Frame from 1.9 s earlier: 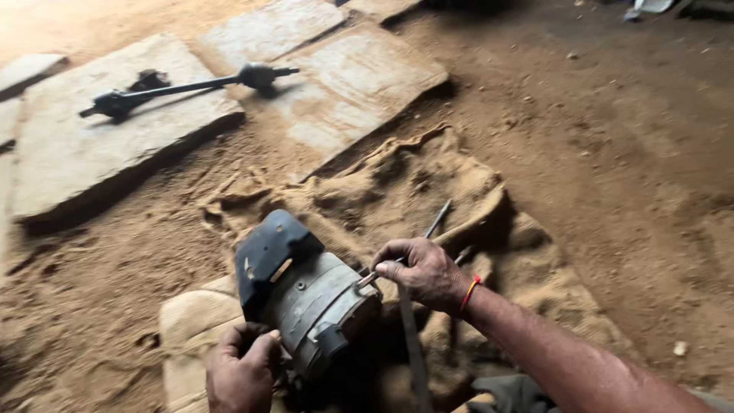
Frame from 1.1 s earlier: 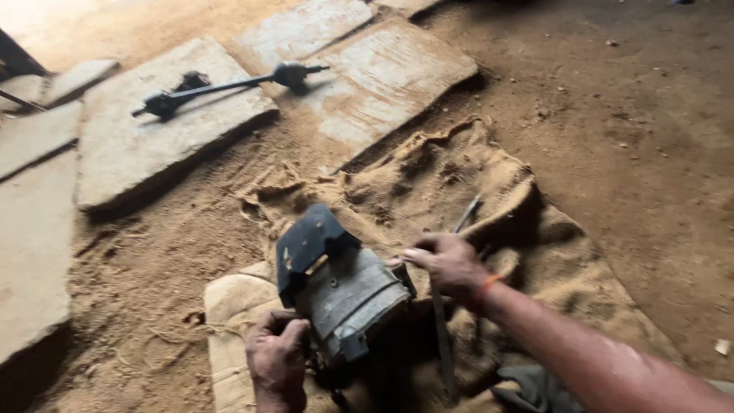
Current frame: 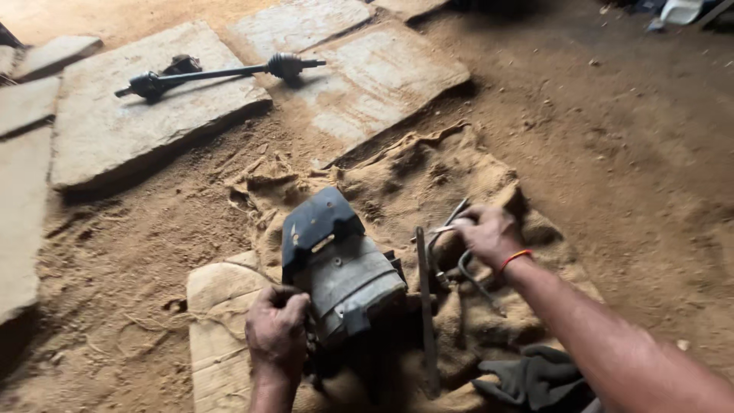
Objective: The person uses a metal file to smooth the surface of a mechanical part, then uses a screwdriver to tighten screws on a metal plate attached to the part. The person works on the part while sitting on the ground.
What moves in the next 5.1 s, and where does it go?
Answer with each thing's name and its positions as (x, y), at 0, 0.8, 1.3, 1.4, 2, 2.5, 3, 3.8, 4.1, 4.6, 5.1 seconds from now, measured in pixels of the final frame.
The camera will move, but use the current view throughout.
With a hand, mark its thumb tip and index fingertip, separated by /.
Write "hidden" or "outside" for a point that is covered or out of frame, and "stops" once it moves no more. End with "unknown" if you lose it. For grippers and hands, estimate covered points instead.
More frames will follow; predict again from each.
grey metal housing with black plate: (341, 266) (344, 282) (346, 267) (349, 273) (349, 270) (347, 253) (353, 268) (351, 268) (353, 265) (351, 265) (364, 269)
dark grey rag: (530, 379) outside (422, 408) (404, 404) (241, 371) (253, 338) outside (351, 268) (390, 358) outside hidden
short metal pin tool: (445, 228) (494, 265) stops
left hand: (303, 294)/(304, 297) (319, 291)/(319, 284) (327, 286)/(326, 277) (328, 288)/(327, 279) (328, 292)/(326, 279) (329, 288)/(325, 279) (325, 285)/(325, 276) (325, 285)/(326, 278) (324, 283)/(325, 273) (318, 282)/(319, 276) (335, 281)/(326, 300)
right hand: (455, 222)/(456, 220) (504, 362)/(499, 344) (375, 241)/(370, 236) (367, 246)/(368, 236) (386, 315)/(370, 316) (355, 303)/(346, 282) (433, 367)/(415, 361) (397, 247)/(392, 240) (432, 291)/(427, 294) outside (466, 269)/(463, 264)

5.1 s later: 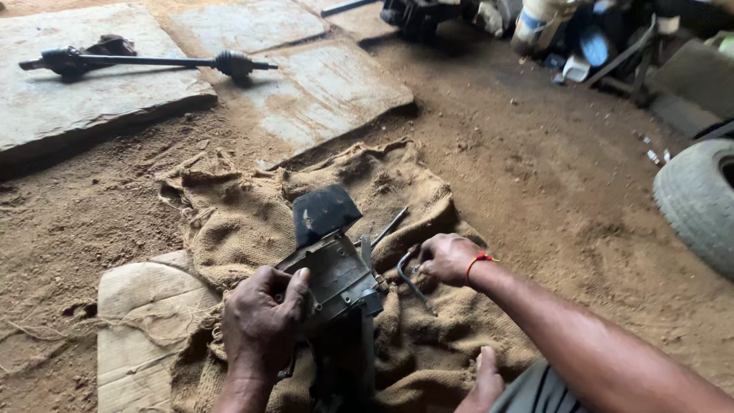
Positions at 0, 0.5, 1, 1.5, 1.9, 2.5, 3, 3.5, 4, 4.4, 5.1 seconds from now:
grey metal housing with black plate: (333, 262) (341, 245) (343, 254) (341, 256) (349, 265) (348, 264) (345, 265) (344, 268) (341, 271) (340, 270) (318, 260)
long bent metal rod: (388, 228) (388, 228) (410, 207) (445, 197) (415, 174) (347, 122) (314, 163) (308, 162) (305, 189) (292, 202) hidden
left hand: (303, 272)/(290, 292) (306, 260)/(297, 273) (310, 273)/(300, 286) (308, 272)/(302, 290) (318, 281)/(310, 288) (324, 288)/(311, 292) (319, 284)/(310, 296) (317, 283)/(310, 288) (316, 285)/(305, 290) (315, 283)/(303, 293) (281, 278)/(278, 287)
right hand: (422, 267)/(418, 263) (397, 241)/(390, 236) (396, 221)/(394, 223) (435, 207)/(434, 206) (412, 162)/(407, 161) (343, 100)/(342, 97) (304, 167)/(312, 167) (305, 176)/(314, 173) (306, 207)/(316, 198) (303, 208)/(320, 207) (395, 243)/(389, 231)

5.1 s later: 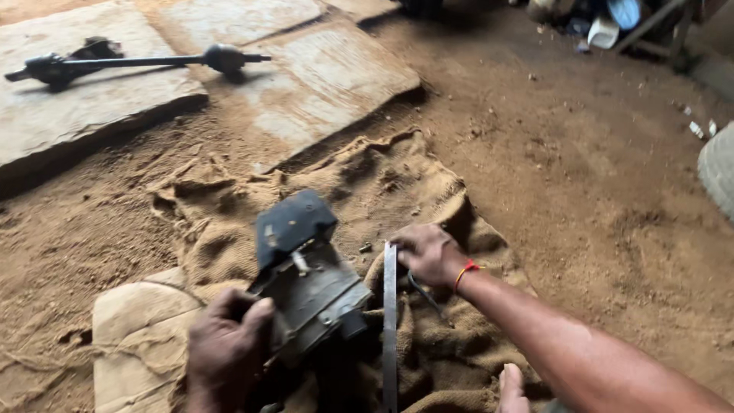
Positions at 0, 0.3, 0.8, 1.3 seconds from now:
left hand: (267, 301)/(264, 310) (253, 306)/(252, 313) (273, 303)/(269, 313) (272, 304)/(268, 314)
right hand: (396, 253)/(390, 240) (383, 280)/(384, 275) (370, 253)/(366, 249) (391, 235)/(387, 231)

